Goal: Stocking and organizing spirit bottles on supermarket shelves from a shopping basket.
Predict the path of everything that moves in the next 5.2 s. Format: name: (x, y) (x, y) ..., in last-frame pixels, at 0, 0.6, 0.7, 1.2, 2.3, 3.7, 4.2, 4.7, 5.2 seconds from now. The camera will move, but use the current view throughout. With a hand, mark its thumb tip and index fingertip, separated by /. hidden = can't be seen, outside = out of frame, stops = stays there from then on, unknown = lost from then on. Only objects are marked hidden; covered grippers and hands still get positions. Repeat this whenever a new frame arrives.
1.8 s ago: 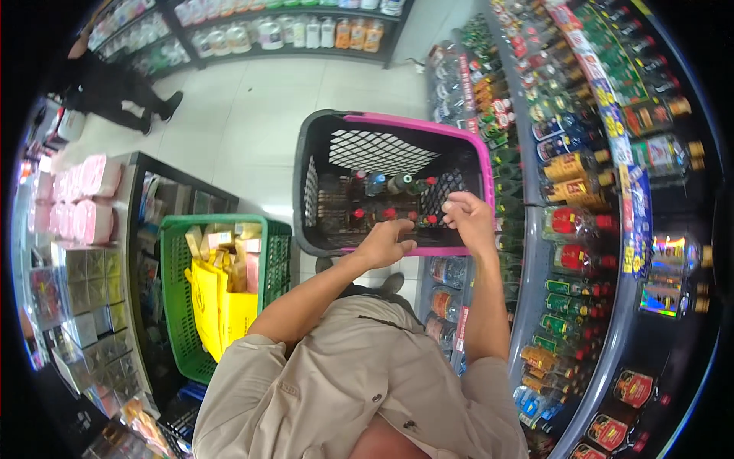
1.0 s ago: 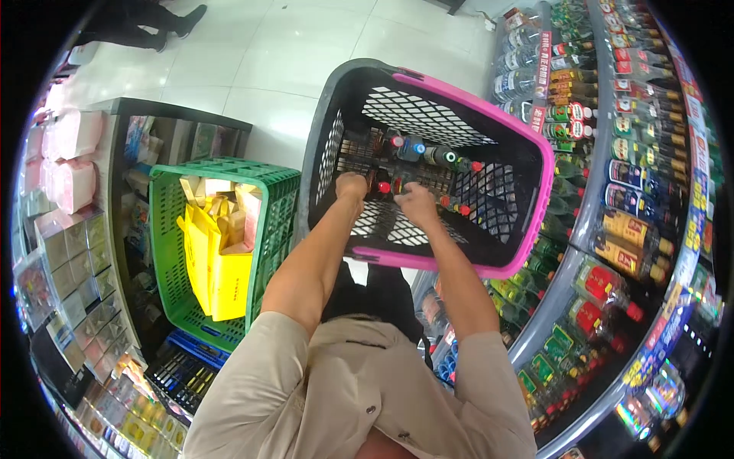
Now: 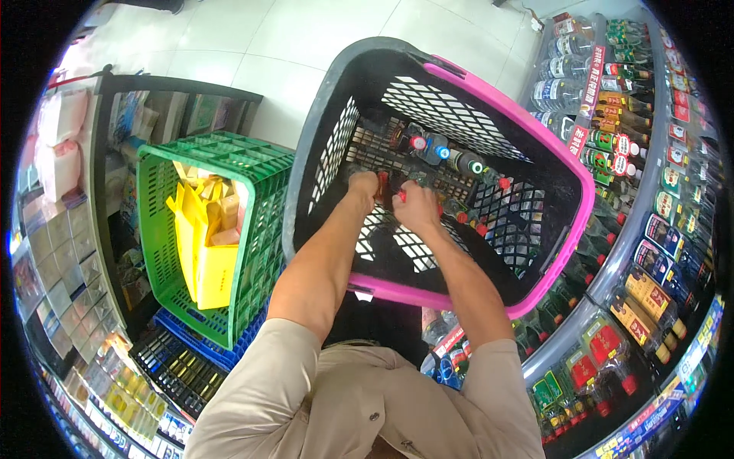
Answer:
dark liquor bottle with red deer label: (384, 189) (444, 309) (449, 370) outside outside outside outside outside outside
left hand: (374, 181)/(380, 184) (395, 258)/(416, 183) (402, 280)/(441, 208) (407, 394)/(449, 372) outside outside stops
right hand: (396, 199)/(404, 193) (502, 311)/(503, 284) (515, 355)/(519, 325) outside unknown

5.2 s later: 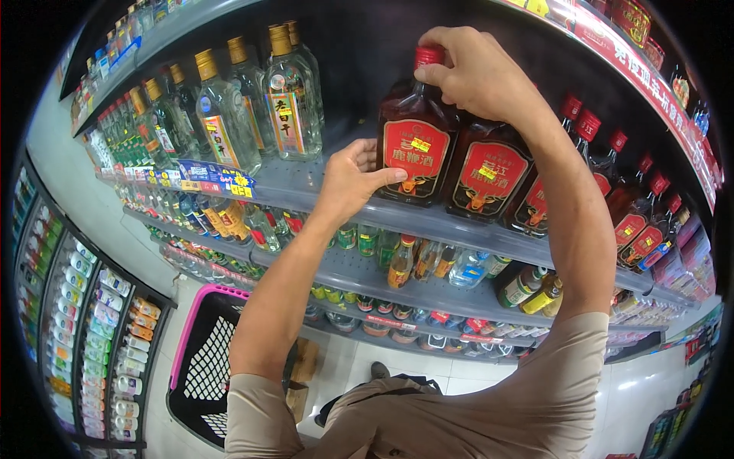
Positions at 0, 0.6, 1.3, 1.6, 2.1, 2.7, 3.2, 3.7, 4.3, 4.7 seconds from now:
dark liquor bottle with red deer label: (416, 140) (416, 141) (380, 174) stops
amber liquor bottle with square red label: hidden hidden (241, 391) (241, 391) (241, 391) (244, 389) (246, 389) (214, 383) (174, 377) (169, 365)
left hand: (405, 174)/(389, 145) (405, 176)/(388, 146) (284, 328)/(269, 311) (258, 385)/(249, 379) (237, 401)/(236, 406) (251, 390)/(243, 395) (258, 388)/(246, 393) (236, 396)/(203, 396) (202, 396)/(162, 393) (205, 386)/(155, 378)
right hand: (425, 70)/(427, 49) (441, 102)/(445, 65) (273, 380)/(253, 366) (221, 369)/(213, 361) (232, 381)/(233, 372) (235, 394)/(231, 379) (235, 389)/(234, 381) (193, 373)/(190, 368) (141, 355)/(132, 343) (124, 338)/(120, 318)

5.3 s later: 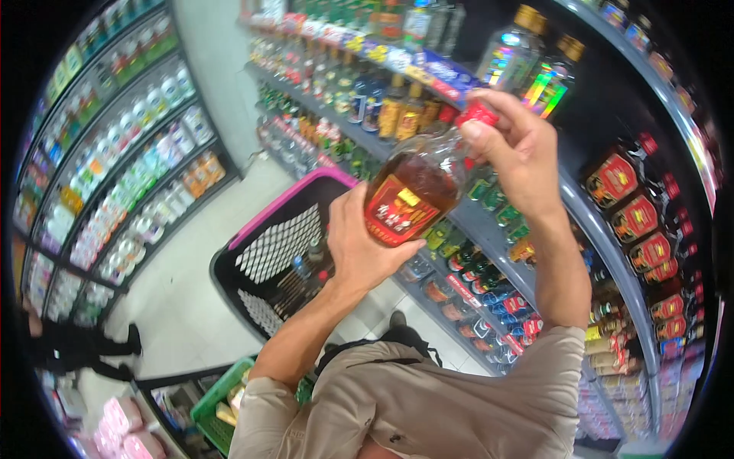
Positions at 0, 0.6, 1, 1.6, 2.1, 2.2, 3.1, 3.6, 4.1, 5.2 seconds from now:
amber liquor bottle with square red label: (416, 187) (580, 136) (592, 117) (582, 123) (581, 128) (581, 129) (582, 137) (580, 136) (578, 133) (583, 140)
left hand: (414, 243)/(368, 182) (554, 192)/(535, 120) (580, 164)/(552, 104) (572, 165)/(549, 117) (573, 173)/(553, 123) (569, 172)/(551, 124) (566, 169)/(552, 131) (566, 169)/(552, 131) (562, 165)/(546, 127) (451, 211)/(444, 183)
right hand: (466, 126)/(465, 102) (636, 119)/(641, 98) (634, 91)/(637, 84) (615, 88)/(617, 90) (613, 93)/(615, 95) (613, 93)/(614, 95) (615, 100)/(615, 104) (609, 97)/(606, 91) (606, 93)/(604, 87) (521, 222)/(521, 198)

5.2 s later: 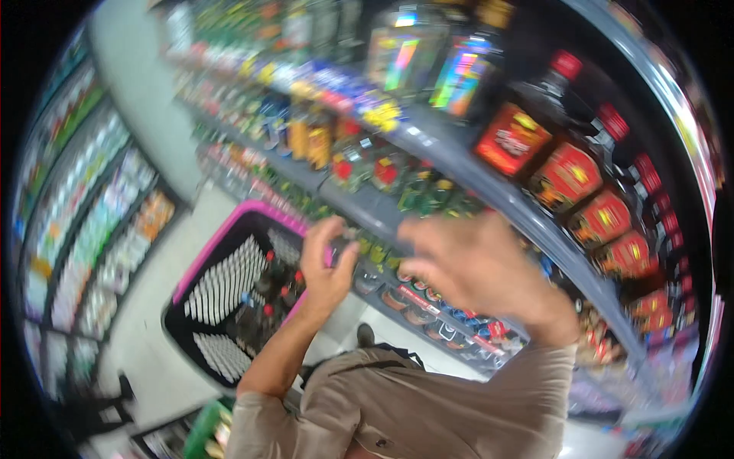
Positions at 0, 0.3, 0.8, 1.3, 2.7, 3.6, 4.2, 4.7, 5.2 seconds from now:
clear liquor bottle with red cap and red label: (259, 320) (259, 320) (259, 320) (259, 320) (229, 303) (338, 270) (392, 196) (391, 187) (386, 180)
left hand: (358, 247)/(340, 219) (322, 319)/(310, 306) (242, 341)/(237, 337) (251, 332)/(243, 334) (259, 316)/(221, 298) (359, 282)/(315, 239) (404, 221)/(370, 182) (403, 209)/(368, 176) (399, 203)/(365, 172)
right hand: (420, 272)/(417, 242) (320, 322)/(312, 312) (279, 310)/(278, 304) (271, 309)/(274, 297) (234, 304)/(239, 296) (351, 301)/(365, 275) (405, 207)/(415, 186) (404, 189)/(413, 174) (392, 170)/(397, 164)

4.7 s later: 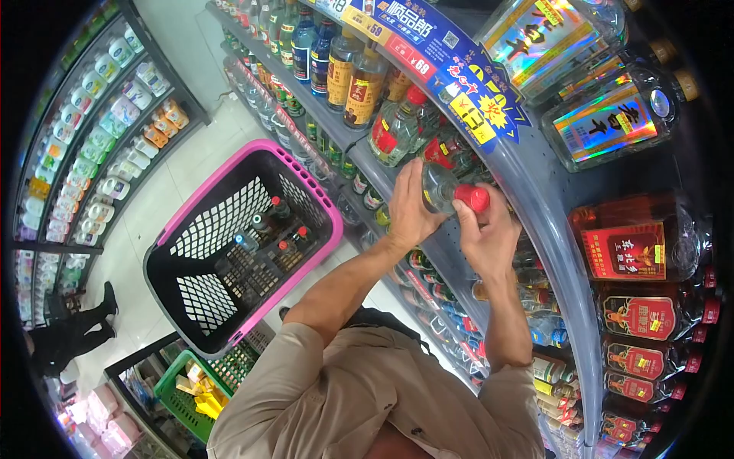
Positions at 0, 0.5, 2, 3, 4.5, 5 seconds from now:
clear liquor bottle with red cap and red label: (443, 188) (438, 173) (435, 170) (430, 177) stops
clear bottle with blue cap and blue label: (245, 243) (245, 243) (245, 243) (245, 243) (247, 242) (221, 255)
left hand: (445, 210)/(418, 159) (443, 200)/(414, 150) (438, 196)/(409, 148) (373, 250)/(343, 214) (257, 254)/(241, 243) (242, 268)/(209, 245)
right hand: (460, 204)/(478, 187) (453, 169)/(460, 161) (456, 148)/(467, 141) (423, 241)/(429, 233) (247, 247)/(251, 239) (222, 250)/(224, 241)

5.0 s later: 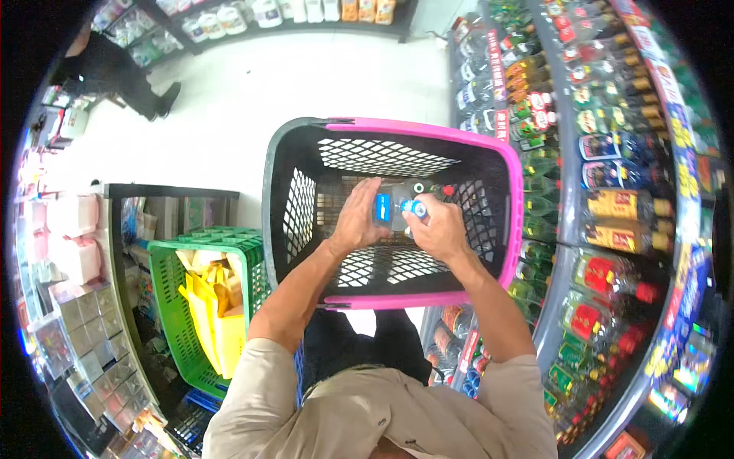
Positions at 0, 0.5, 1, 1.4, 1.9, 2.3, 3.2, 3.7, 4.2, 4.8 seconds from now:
clear bottle with blue cap and blue label: (391, 208) (413, 310) (442, 413) (481, 457) (513, 451) (513, 443) (509, 436) stops
left hand: (385, 230)/(377, 180) (413, 327)/(412, 273) (422, 408)/(463, 389) (461, 446)/(492, 441) (501, 441)/(518, 436) (504, 433)/(518, 425) stops
right hand: (408, 212)/(415, 204) (433, 365)/(463, 355) (444, 451)/(465, 449) outside outside outside/(524, 458) (512, 458)/(523, 450) (514, 458)/(523, 453) (516, 453)/(520, 447) (515, 451)/(517, 446)

